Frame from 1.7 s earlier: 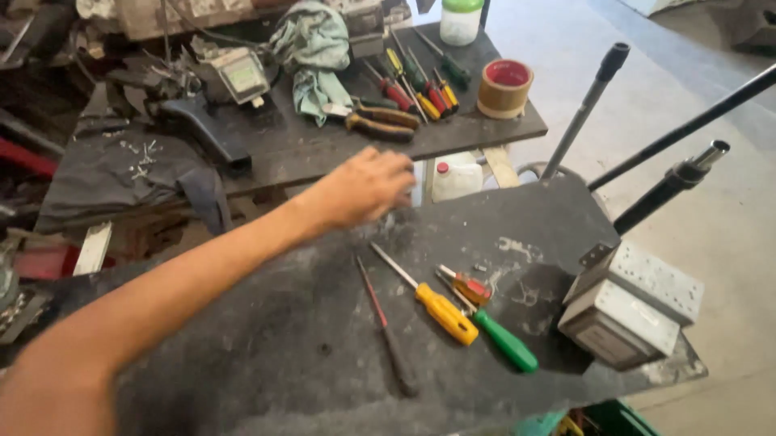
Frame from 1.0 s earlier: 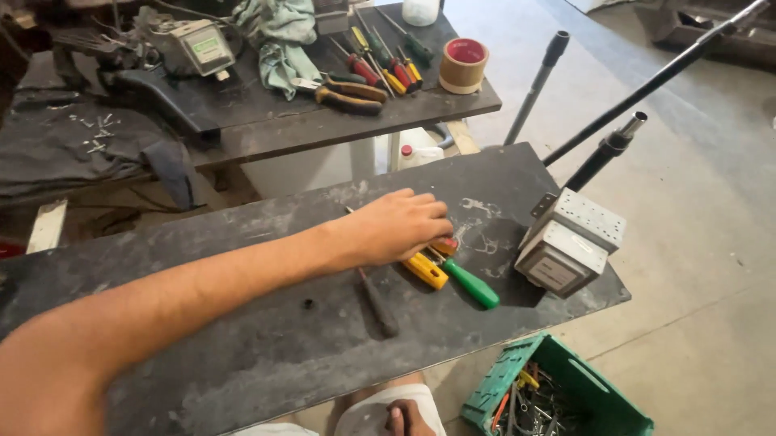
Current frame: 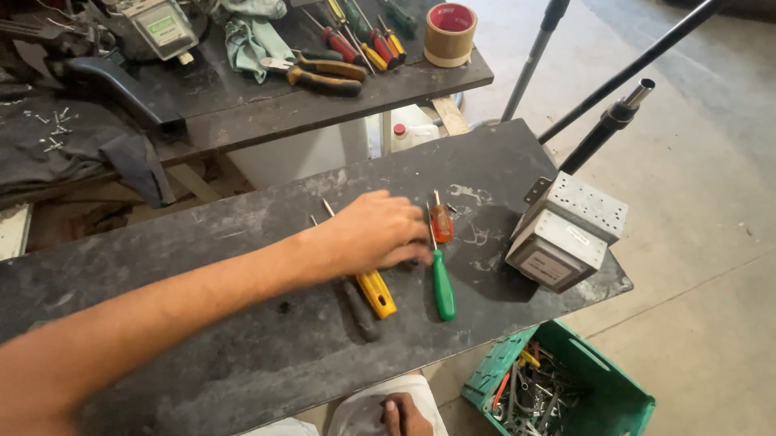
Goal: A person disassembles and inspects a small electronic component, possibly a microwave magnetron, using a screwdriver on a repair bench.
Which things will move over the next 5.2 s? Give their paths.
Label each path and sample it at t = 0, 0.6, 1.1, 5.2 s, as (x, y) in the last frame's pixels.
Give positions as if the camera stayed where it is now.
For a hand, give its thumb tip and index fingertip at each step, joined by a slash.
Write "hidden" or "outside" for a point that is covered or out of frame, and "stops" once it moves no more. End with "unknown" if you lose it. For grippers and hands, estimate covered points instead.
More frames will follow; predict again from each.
left hand: (427, 261)/(422, 239) (414, 214)/(430, 210) (440, 205)/(441, 196) (273, 326)/(282, 318)

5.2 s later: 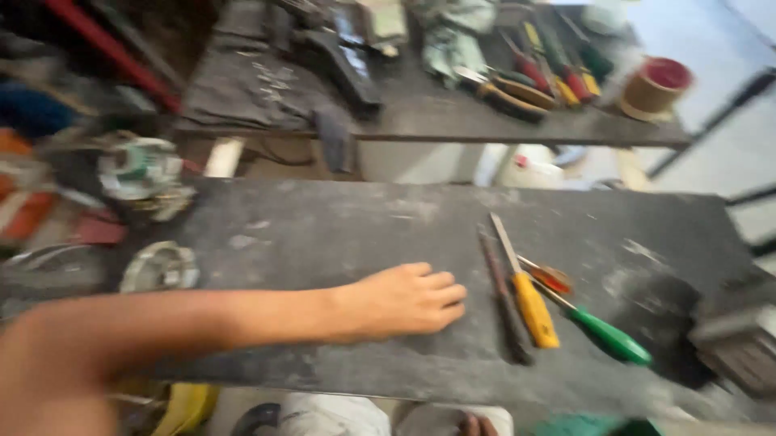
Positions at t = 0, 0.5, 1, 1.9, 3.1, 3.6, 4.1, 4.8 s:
silver microwave magnetron: (742, 339) (742, 339) (742, 339) (742, 339) (757, 326) (688, 350) (680, 352) (413, 288)
green-handled screwdriver: (594, 327) (594, 327) (594, 327) (636, 247) (641, 232) stops
left hand: (440, 310)/(452, 306) (266, 78)/(290, 51) (331, 132)/(326, 123) (615, 248)/(633, 229) outside/(764, 255) (697, 404)/(685, 290) (668, 429)/(661, 301) (387, 376)/(373, 261)

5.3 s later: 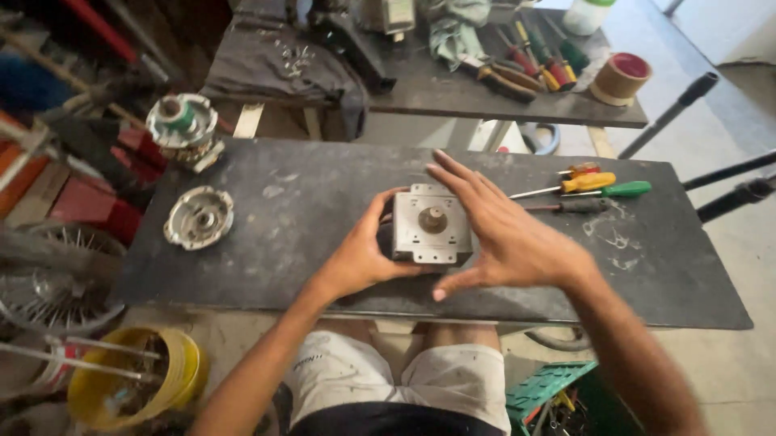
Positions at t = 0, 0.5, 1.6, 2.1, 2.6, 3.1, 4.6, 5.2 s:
silver microwave magnetron: (430, 226) (422, 228) (489, 246) (506, 253) (501, 257) (454, 281) (365, 262) (351, 232)
left hand: (425, 273)/(405, 194) (426, 269)/(410, 197) (502, 289)/(468, 212) (523, 283)/(505, 215) (527, 304)/(508, 235) (441, 304)/(417, 243) (362, 318)/(315, 231) (324, 237)/(312, 200)
right hand: (433, 305)/(430, 166) (435, 277)/(402, 183) (530, 288)/(478, 177) (529, 291)/(512, 195) (534, 301)/(521, 201) (460, 336)/(478, 240) (392, 283)/(387, 227) (372, 197)/(364, 196)

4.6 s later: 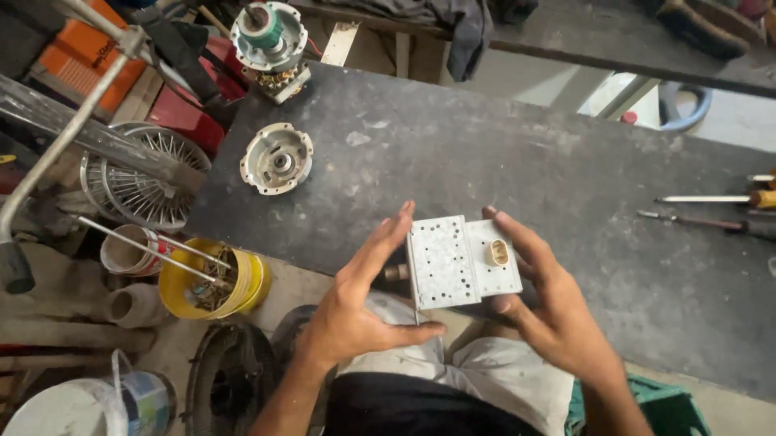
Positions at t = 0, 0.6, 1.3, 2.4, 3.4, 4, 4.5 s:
silver microwave magnetron: (458, 262) (446, 218) (455, 219) (481, 259) (474, 266) stops
left hand: (443, 331)/(405, 216) (416, 228)/(403, 167) (444, 227)/(412, 168) (492, 335)/(428, 235) (479, 346)/(413, 235) (421, 311)/(409, 306) (485, 319)/(430, 246)
right hand: (493, 302)/(495, 221) (488, 183)/(470, 173) (513, 186)/(485, 174) (505, 311)/(496, 267) (533, 306)/(515, 287) (469, 332)/(493, 310) (504, 325)/(519, 310)

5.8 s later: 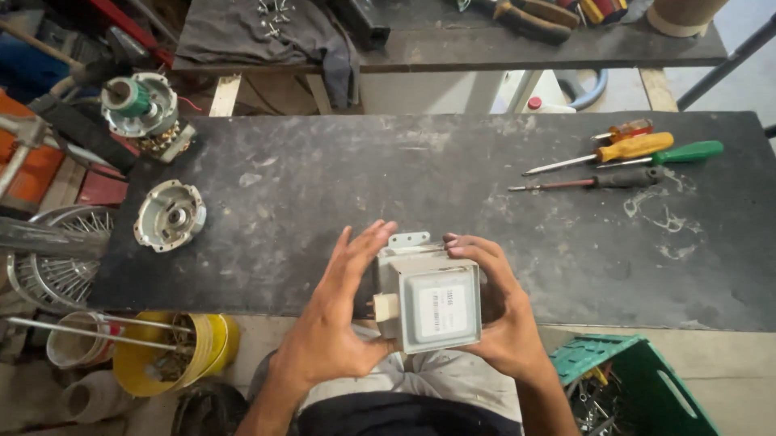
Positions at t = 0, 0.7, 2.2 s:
silver microwave magnetron: (427, 297) (410, 305) (331, 262)
left hand: (417, 335)/(388, 234) (438, 370)/(406, 283) (281, 300)/(274, 235)
right hand: (438, 337)/(451, 251) (423, 344)/(443, 251) (338, 290)/(335, 210)

